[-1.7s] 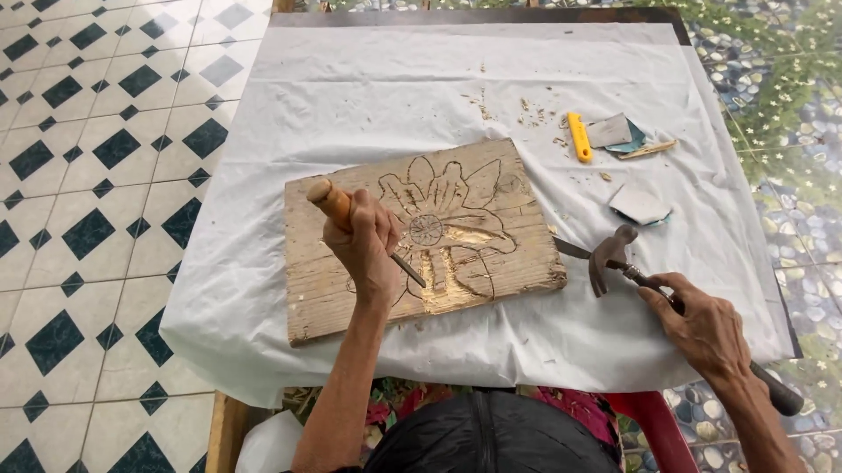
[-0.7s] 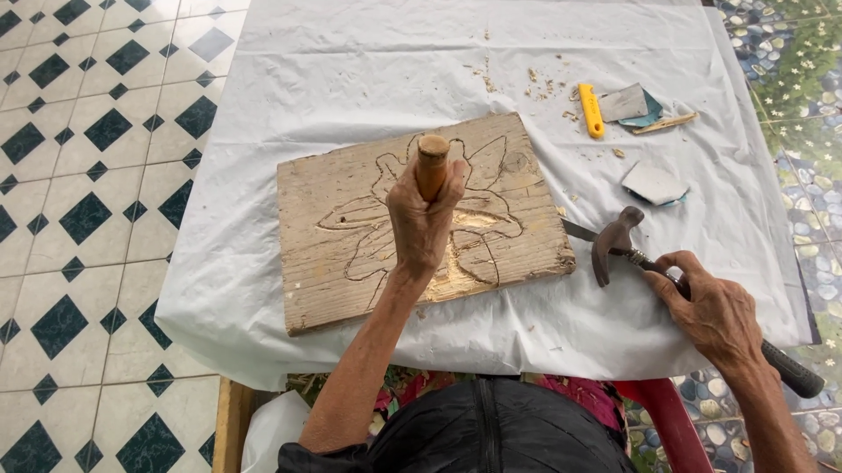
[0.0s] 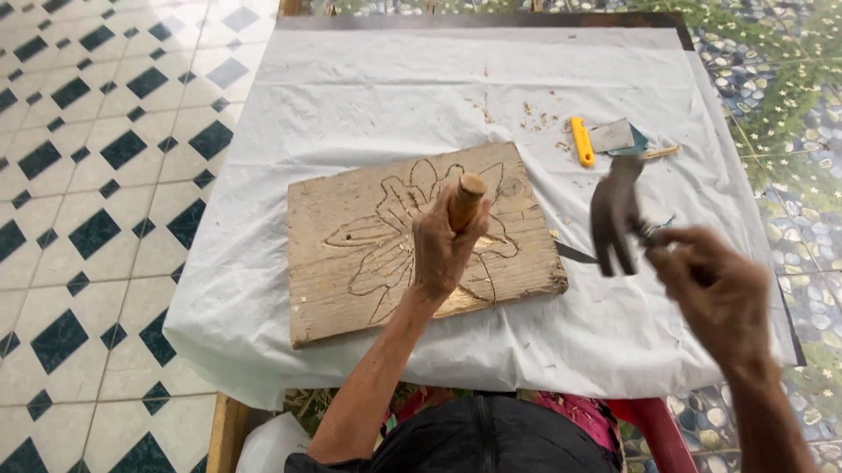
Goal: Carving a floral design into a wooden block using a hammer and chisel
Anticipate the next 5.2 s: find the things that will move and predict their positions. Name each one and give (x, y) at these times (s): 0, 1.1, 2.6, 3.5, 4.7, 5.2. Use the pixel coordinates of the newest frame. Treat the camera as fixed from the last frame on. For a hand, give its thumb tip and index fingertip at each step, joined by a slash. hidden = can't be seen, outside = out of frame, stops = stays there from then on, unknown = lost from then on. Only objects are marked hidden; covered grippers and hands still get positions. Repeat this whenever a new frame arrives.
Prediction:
claw hammer with black grip: (671, 247) (539, 187) (668, 274) (612, 255) (608, 299) (607, 297)
wooden-handled chisel: (458, 223) (450, 221) (457, 228) (394, 223) (399, 213) (387, 216)
left hand: (486, 207)/(477, 205) (479, 214)/(465, 217) (489, 214)/(480, 214) (418, 210)/(416, 224) (421, 192)/(403, 176) (397, 189)/(391, 177)
right hand: (658, 257)/(659, 240) (590, 180)/(583, 202) (654, 288)/(656, 266) (594, 254)/(577, 238) (596, 301)/(587, 292) (598, 300)/(588, 300)

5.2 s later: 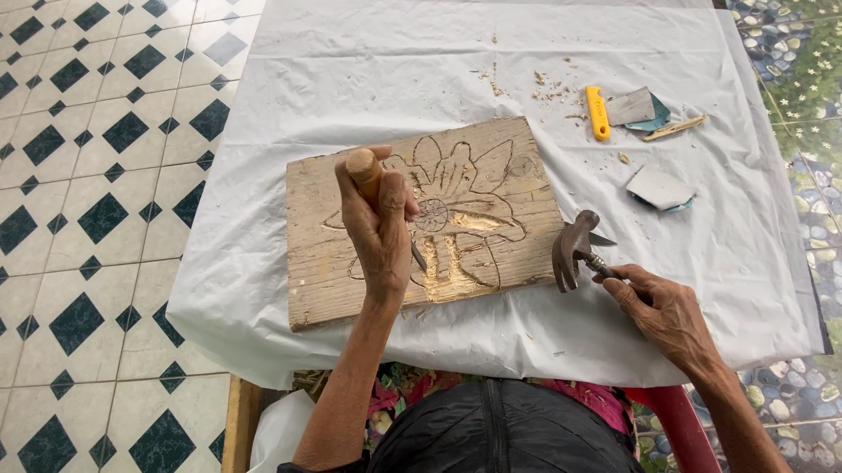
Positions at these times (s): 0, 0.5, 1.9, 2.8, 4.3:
claw hammer with black grip: (621, 281) (621, 282) (572, 213) (635, 283) (624, 262)
wooden-handled chisel: (384, 204) (401, 206) (431, 209) (363, 225) (355, 229)
left hand: (394, 174)/(387, 160) (426, 183)/(407, 175) (463, 185)/(452, 193) (377, 199)/(377, 219) (361, 204)/(368, 226)
right hand: (611, 285)/(600, 285) (612, 285)/(601, 282) (559, 217)/(545, 211) (628, 287)/(613, 287) (616, 266)/(600, 254)

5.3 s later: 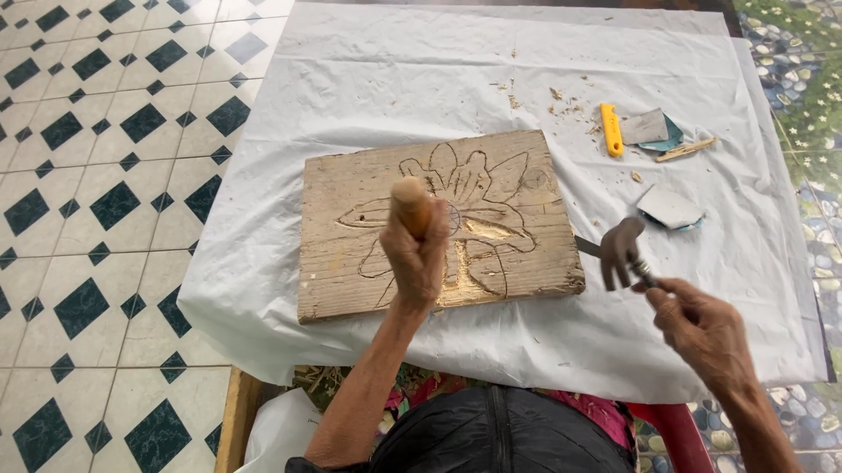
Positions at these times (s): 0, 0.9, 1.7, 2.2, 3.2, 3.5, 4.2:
claw hammer with black grip: (660, 294) (563, 227) (717, 306) stops
wooden-handled chisel: (418, 226) (447, 227) (393, 221) (470, 242) (445, 218) (578, 180) (588, 242)
left hand: (443, 207)/(438, 208) (467, 210)/(455, 230) (409, 204)/(417, 220) (519, 240)/(507, 219) (389, 176)/(369, 165) (363, 205)/(343, 187) (332, 234)/(315, 206)
right hand: (661, 303)/(651, 291) (550, 237)/(541, 222) (696, 311)/(698, 292) (471, 270)/(494, 188) (445, 239)/(433, 191) (554, 209)/(556, 156) (573, 258)/(587, 256)

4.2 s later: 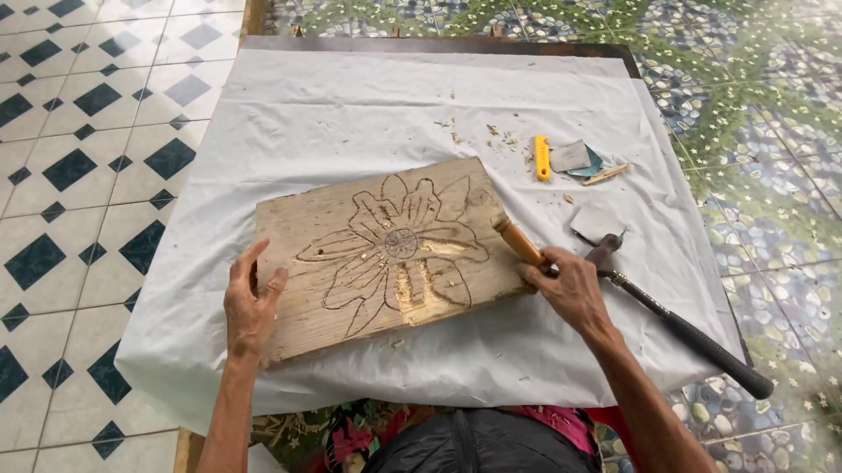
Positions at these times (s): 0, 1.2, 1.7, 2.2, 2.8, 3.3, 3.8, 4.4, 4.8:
wooden-handled chisel: (533, 256) (422, 229) (458, 299) (465, 302) (470, 286) (462, 257) (448, 248) (447, 294) (472, 280)
left hand: (288, 269)/(269, 241) (364, 217)/(341, 195) (358, 213)/(336, 195) (358, 214)/(336, 197) (357, 211)/(335, 193) (358, 212)/(337, 194) (357, 210)/(336, 193) (358, 209)/(330, 184) (359, 208)/(331, 183)
right hand: (522, 272)/(534, 269) (383, 229)/(377, 214) (414, 283)/(417, 297) (429, 286)/(433, 307) (433, 266)/(439, 289) (429, 236)/(434, 258) (422, 223)/(419, 241) (415, 274)/(417, 295) (443, 260)/(449, 280)

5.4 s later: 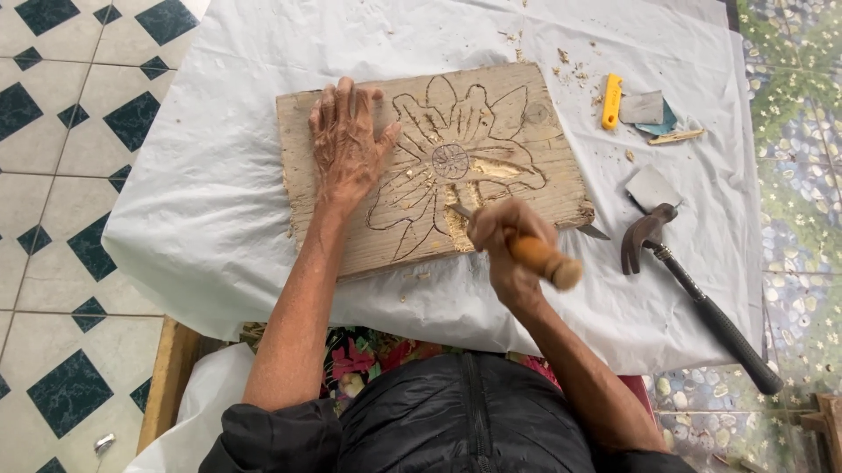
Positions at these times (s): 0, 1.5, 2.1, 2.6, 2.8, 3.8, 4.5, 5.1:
wooden-handled chisel: (513, 243) (530, 248) (563, 279) (523, 264) (496, 267) (486, 268) (549, 234) (544, 193)
left hand: (398, 125)/(369, 87) (400, 127)/(372, 89) (395, 123)/(375, 97) stops
right hand: (488, 222)/(484, 236) (500, 221)/(499, 241) (532, 256)/(526, 279) (482, 252)/(484, 265) (474, 273)/(467, 247) (477, 270)/(468, 261) (514, 235)/(527, 233) (523, 165)/(501, 172)

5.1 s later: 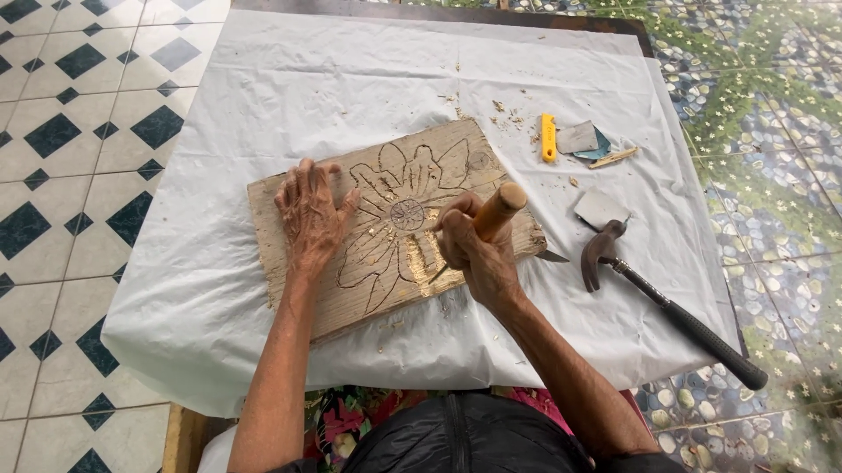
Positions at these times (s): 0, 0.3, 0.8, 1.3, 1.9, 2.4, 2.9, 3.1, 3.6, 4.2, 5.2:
wooden-handled chisel: (478, 233) (472, 246) (495, 231) (485, 233) (465, 238) (477, 238) (502, 222) (503, 222) (516, 223) (460, 205) (470, 228)
right hand: (453, 212)/(439, 220) (439, 240)/(434, 251) (477, 204)/(463, 207) (460, 213)/(447, 217) (435, 218)/(422, 224) (439, 226)/(436, 222) (468, 212)/(465, 210) (462, 206)/(463, 203) (480, 196)/(478, 195) (423, 177)/(417, 175) (446, 198)/(442, 204)

